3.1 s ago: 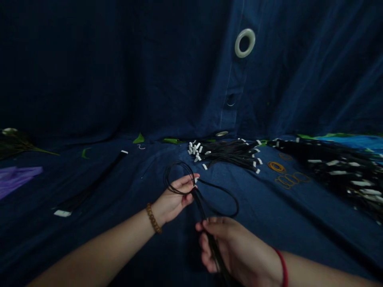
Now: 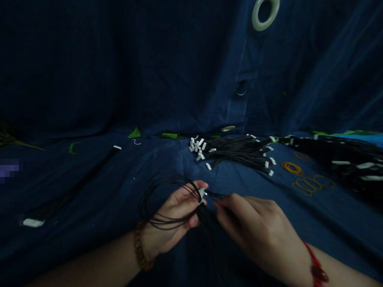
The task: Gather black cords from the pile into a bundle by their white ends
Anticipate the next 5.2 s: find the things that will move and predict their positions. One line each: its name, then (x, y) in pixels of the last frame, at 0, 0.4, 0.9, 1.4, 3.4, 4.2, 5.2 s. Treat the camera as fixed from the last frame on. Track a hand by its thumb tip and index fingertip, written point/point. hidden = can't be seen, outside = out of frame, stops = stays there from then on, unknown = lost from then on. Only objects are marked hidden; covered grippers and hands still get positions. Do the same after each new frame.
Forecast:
looped black cord bundle with white ends: (200, 199) (202, 200) (203, 200) (204, 200) (196, 192) (201, 197) (198, 193)
left hand: (206, 200)/(206, 187) (210, 201)/(209, 189) (210, 199)/(211, 189) (211, 201)/(212, 189) (198, 192)/(199, 180) (205, 200)/(208, 188) (201, 193)/(202, 181)
right hand: (220, 210)/(221, 216) (222, 211)/(225, 222) (220, 212)/(219, 218) (221, 214)/(222, 227) (236, 270)/(219, 279) (209, 218)/(206, 229) (334, 122)/(317, 120)

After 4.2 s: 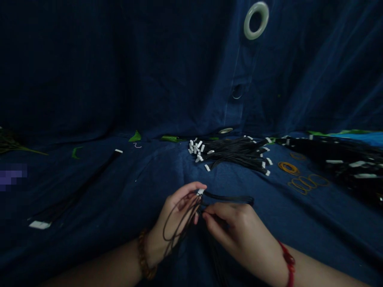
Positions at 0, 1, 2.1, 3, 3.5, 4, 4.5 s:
left hand: (204, 200)/(206, 188) (200, 193)/(200, 182) (204, 202)/(202, 188) (200, 194)/(198, 182) (201, 198)/(198, 185) stops
right hand: (207, 217)/(205, 227) (315, 126)/(299, 124) (222, 209)/(222, 220) (239, 236)/(234, 257) (210, 214)/(205, 227) (212, 213)/(208, 226) (211, 219)/(207, 226)

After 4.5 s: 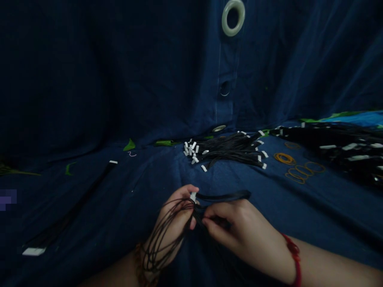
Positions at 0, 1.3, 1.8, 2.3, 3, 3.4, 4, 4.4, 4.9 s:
looped black cord bundle with white ends: (194, 203) (194, 199) (193, 202) (198, 208) (200, 208) (202, 209) (199, 208) (201, 210) (200, 206)
left hand: (199, 206)/(196, 190) (198, 199)/(196, 186) (198, 201)/(193, 186) (204, 209)/(198, 193) (205, 209)/(203, 196) (206, 210)/(204, 198) (206, 211)/(201, 194) (204, 209)/(203, 198) (207, 207)/(203, 195)
right hand: (208, 222)/(206, 231) (265, 152)/(252, 156) (222, 210)/(224, 221) (218, 215)/(222, 227) (218, 216)/(222, 230) (217, 217)/(219, 231) (219, 220)/(219, 235) (218, 220)/(221, 234) (220, 214)/(219, 226)

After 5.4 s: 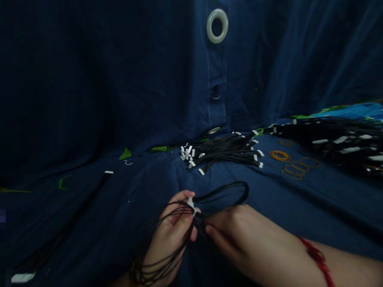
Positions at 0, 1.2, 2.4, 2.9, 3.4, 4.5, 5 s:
looped black cord bundle with white ends: (193, 209) (196, 210) (197, 218) (192, 207) (191, 212) (184, 209) (185, 211)
left hand: (198, 209)/(192, 195) (200, 210)/(195, 196) (205, 218)/(199, 203) (198, 208)/(191, 194) (193, 211)/(185, 195) (189, 208)/(180, 194) (189, 208)/(180, 194)
right hand: (217, 230)/(218, 247) (287, 114)/(273, 112) (218, 228)/(220, 237) (235, 230)/(238, 244) (213, 227)/(208, 243) unknown

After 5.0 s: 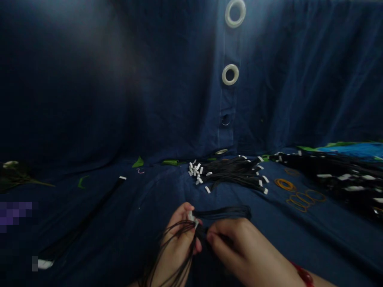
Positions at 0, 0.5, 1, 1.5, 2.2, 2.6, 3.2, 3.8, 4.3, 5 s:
looped black cord bundle with white ends: (194, 222) (199, 233) (194, 228) (197, 228) (193, 215) (196, 223) (204, 235) (208, 238) (197, 221) (194, 220)
left hand: (198, 220)/(190, 206) (204, 231)/(198, 221) (200, 226)/(193, 216) (202, 227)/(196, 214) (197, 215)/(193, 204) (201, 221)/(194, 209) (205, 233)/(200, 225) (213, 240)/(207, 229) (201, 222)/(194, 208) (197, 221)/(190, 210)
right hand: (211, 236)/(206, 255) (216, 246)/(206, 254) (212, 250)/(206, 261) (213, 246)/(205, 258) (278, 160)/(263, 166) (228, 228)/(227, 236) (229, 252)/(213, 251) (222, 248)/(213, 252) unknown

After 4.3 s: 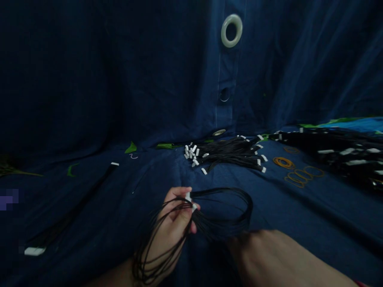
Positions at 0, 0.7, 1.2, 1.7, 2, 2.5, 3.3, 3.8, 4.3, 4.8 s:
looped black cord bundle with white ends: (191, 203) (188, 203) (192, 207) (196, 208) (193, 204) (195, 210) (195, 216) (195, 219) (201, 226) (191, 203)
left hand: (196, 204)/(189, 191) (192, 204)/(184, 193) (197, 206)/(186, 197) (201, 206)/(193, 196) (197, 202)/(190, 193) (200, 208)/(194, 197) (198, 216)/(187, 203) (197, 227)/(189, 207) (200, 231)/(198, 216) (194, 202)/(186, 192)

